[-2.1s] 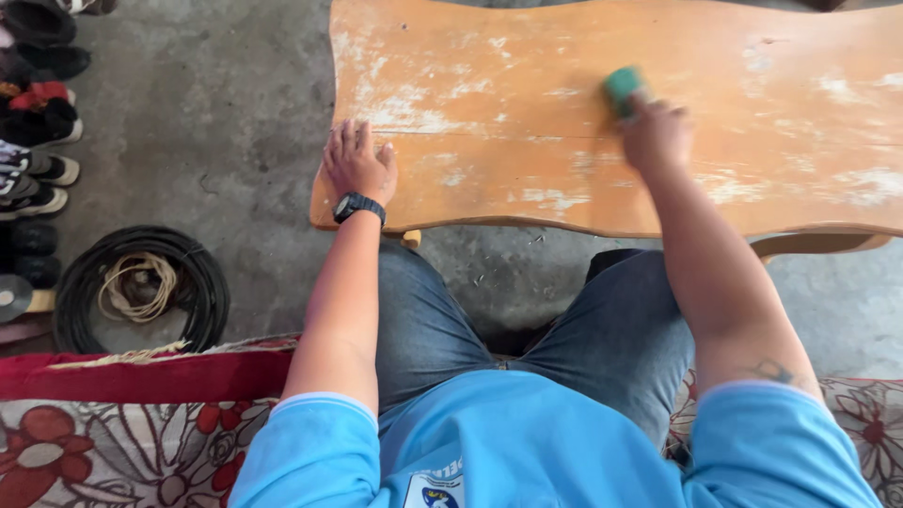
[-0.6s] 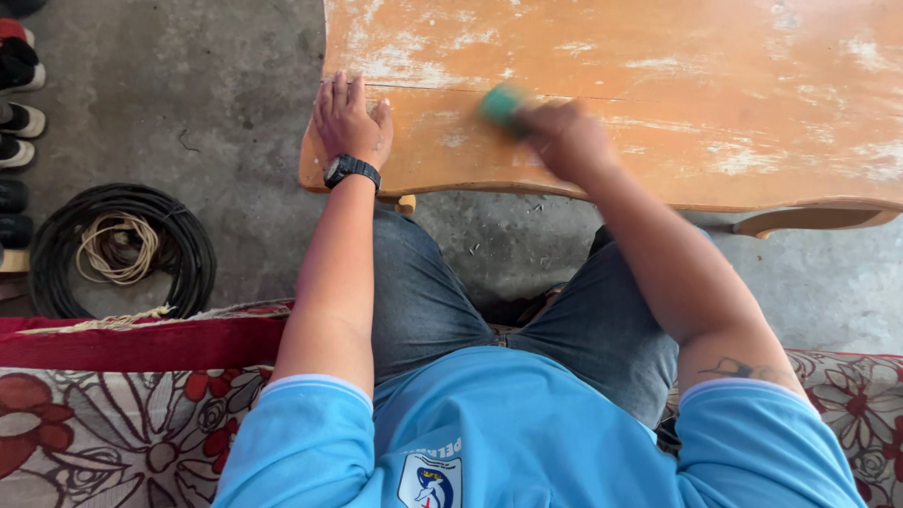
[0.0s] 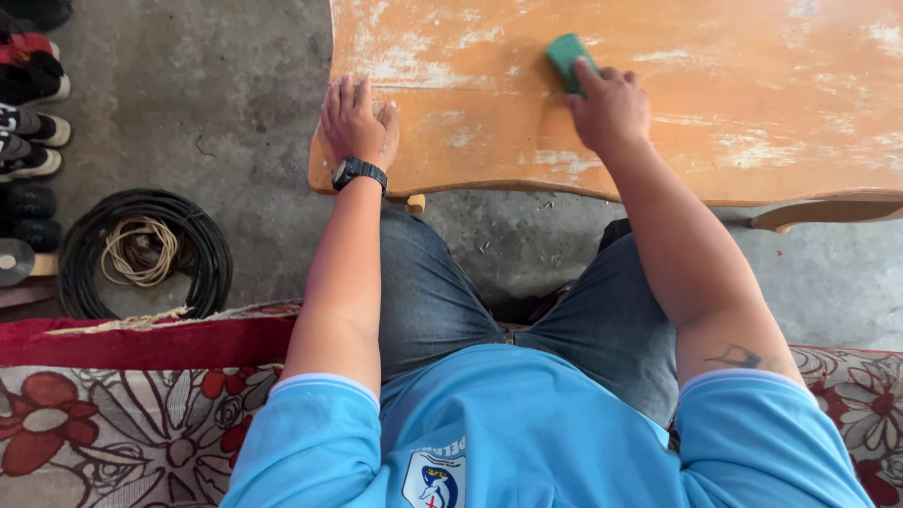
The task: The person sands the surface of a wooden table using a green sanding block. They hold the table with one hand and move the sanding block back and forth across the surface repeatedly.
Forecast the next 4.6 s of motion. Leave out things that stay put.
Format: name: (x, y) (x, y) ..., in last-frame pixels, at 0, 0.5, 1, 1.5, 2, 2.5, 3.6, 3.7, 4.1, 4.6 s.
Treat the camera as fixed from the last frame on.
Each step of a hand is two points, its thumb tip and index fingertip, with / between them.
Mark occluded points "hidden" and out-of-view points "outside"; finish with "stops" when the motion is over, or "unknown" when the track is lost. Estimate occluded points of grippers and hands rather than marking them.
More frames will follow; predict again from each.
green scrub brush: (574, 66) (562, 64) (499, 83) (466, 140) (479, 146) (548, 68) (698, 12) (636, 14) (550, 23) outside
left hand: (389, 106)/(364, 77) (392, 104)/(368, 73) (393, 104)/(370, 75) (394, 106)/(370, 76) (395, 106)/(373, 77) (447, 124)/(398, 83) (570, 114)/(535, 57) (568, 106)/(533, 49) (567, 83)/(530, 29) (562, 82)/(519, 32)
right hand: (571, 101)/(578, 65) (562, 101)/(567, 67) (513, 115)/(505, 91) (490, 168)/(475, 136) (500, 168)/(490, 134) (550, 103)/(560, 66) (685, 38)/(706, 10) (632, 48)/(643, 18) (544, 48)/(558, 16) (494, 9)/outside

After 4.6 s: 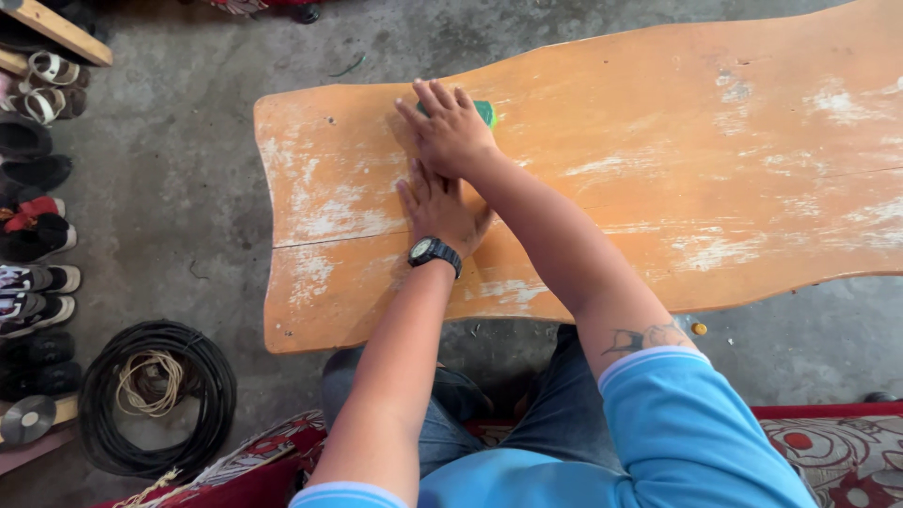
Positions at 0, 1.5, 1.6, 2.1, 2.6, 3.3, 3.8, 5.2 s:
green scrub brush: (468, 113) (811, 281) (877, 281) (542, 288) (742, 203) (642, 217) (633, 235) (637, 200)
left hand: (497, 201)/(446, 156) (478, 223)/(449, 183) (475, 223)/(445, 184) (473, 228)/(445, 190) (476, 229)/(447, 192) (478, 224)/(449, 189) (477, 225)/(452, 189) (469, 218)/(443, 182)
right hand: (417, 137)/(403, 97) (758, 237)/(773, 203) (841, 238)/(872, 205) (504, 297)/(488, 253) (721, 204)/(749, 182) (623, 220)/(636, 205) (615, 242)/(623, 225) (619, 204)/(636, 182)

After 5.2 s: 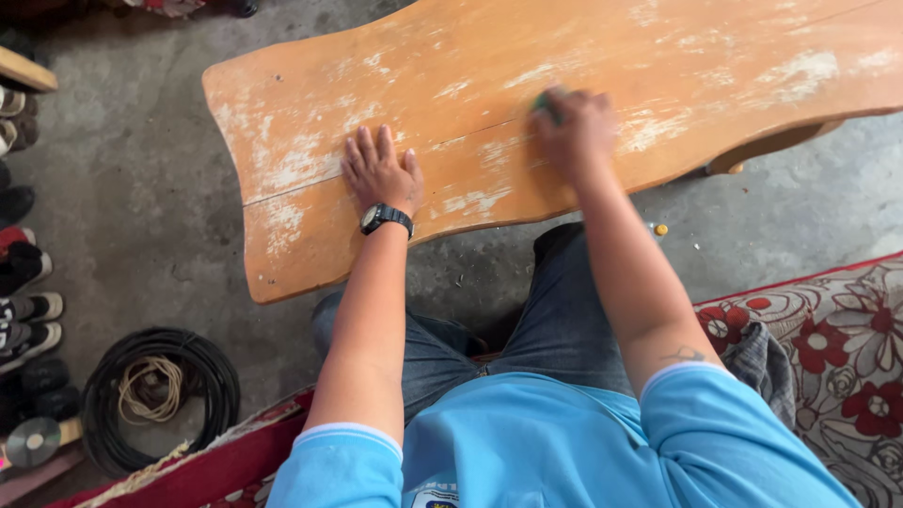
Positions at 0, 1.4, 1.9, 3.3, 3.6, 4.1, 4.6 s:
green scrub brush: (552, 109) (459, 81) (422, 119) (431, 117) (510, 40) (514, 43) (488, 60)
right hand: (537, 115)/(547, 93) (473, 101)/(462, 79) (453, 141)/(432, 115) (456, 150)/(441, 120) (497, 79)/(508, 46) (506, 79)/(512, 52) (489, 96)/(488, 64)

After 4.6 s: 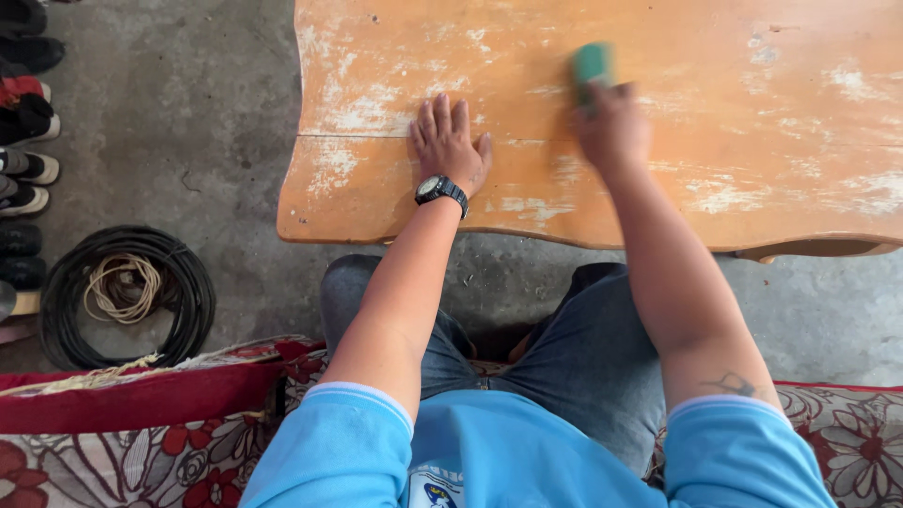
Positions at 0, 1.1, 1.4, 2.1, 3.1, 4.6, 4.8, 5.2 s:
green scrub brush: (593, 76) (517, 112) (567, 89) (516, 107) (559, 70) (582, 74) (587, 83) (646, 58)
right hand: (580, 112)/(591, 81) (537, 147)/(530, 116) (573, 126)/(569, 95) (528, 142)/(529, 109) (558, 106)/(564, 75) (585, 108)/(586, 79) (578, 122)/(585, 90) (641, 98)/(644, 70)

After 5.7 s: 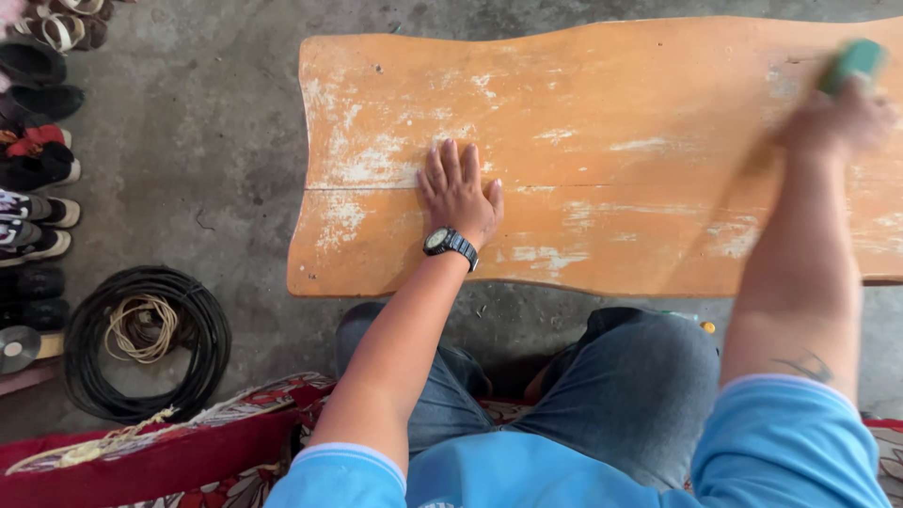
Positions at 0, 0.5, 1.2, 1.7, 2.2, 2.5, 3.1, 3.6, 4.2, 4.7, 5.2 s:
green scrub brush: (851, 69) (434, 75) (801, 18) outside outside outside (794, 226) (873, 249) (735, 203) (653, 191) (636, 168)
left hand: (494, 185)/(467, 145) (492, 187)/(458, 143) (678, 241)/(664, 176) (752, 248)/(750, 184) (743, 249)/(741, 186) (734, 257)/(735, 195) (650, 267)/(643, 217) (502, 229)/(475, 183) (512, 223)/(488, 178) (517, 213)/(494, 171) (505, 207)/(492, 170)
right hand: (818, 102)/(850, 78) (439, 110)/(436, 75) (775, 58)/(802, 23) outside outside outside (775, 261)/(785, 237) (837, 266)/(863, 247) (706, 228)/(724, 207) (647, 219)/(658, 199) (630, 198)/(636, 180)

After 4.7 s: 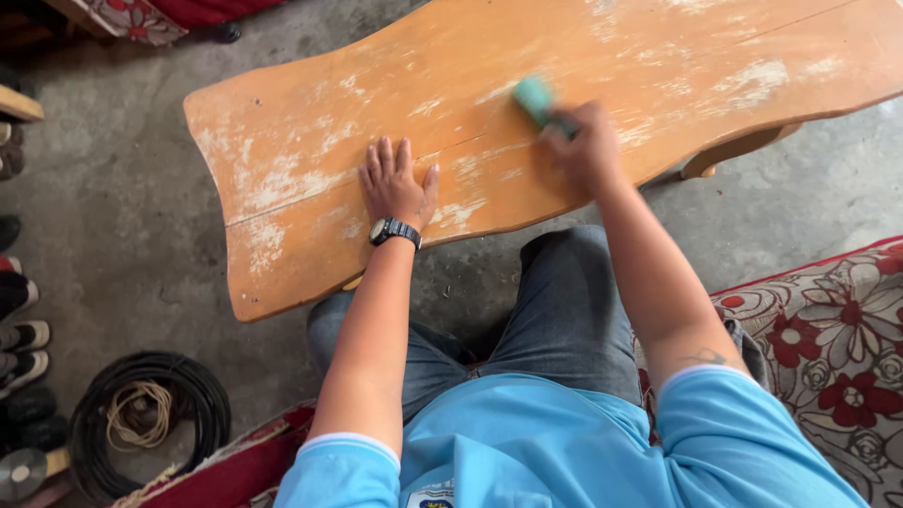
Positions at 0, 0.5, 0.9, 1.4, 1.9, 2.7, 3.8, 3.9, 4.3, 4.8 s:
green scrub brush: (543, 107) (522, 92) (478, 186) (474, 197) (480, 195) (519, 78) (429, 90) (387, 147) (421, 93) (364, 160)
left hand: (434, 168)/(401, 138) (421, 166)/(399, 137) (414, 163)/(398, 135) (411, 161)/(403, 139) (408, 161)/(404, 145) (384, 161)/(368, 136) (278, 200)/(237, 187) stops
right hand: (548, 134)/(551, 113) (527, 121)/(527, 102) (503, 212)/(494, 186) (503, 222)/(494, 195) (501, 228)/(493, 203) (521, 115)/(522, 84) (446, 127)/(429, 102) (415, 168)/(392, 150) (435, 128)/(419, 103) (387, 155)/(383, 164)

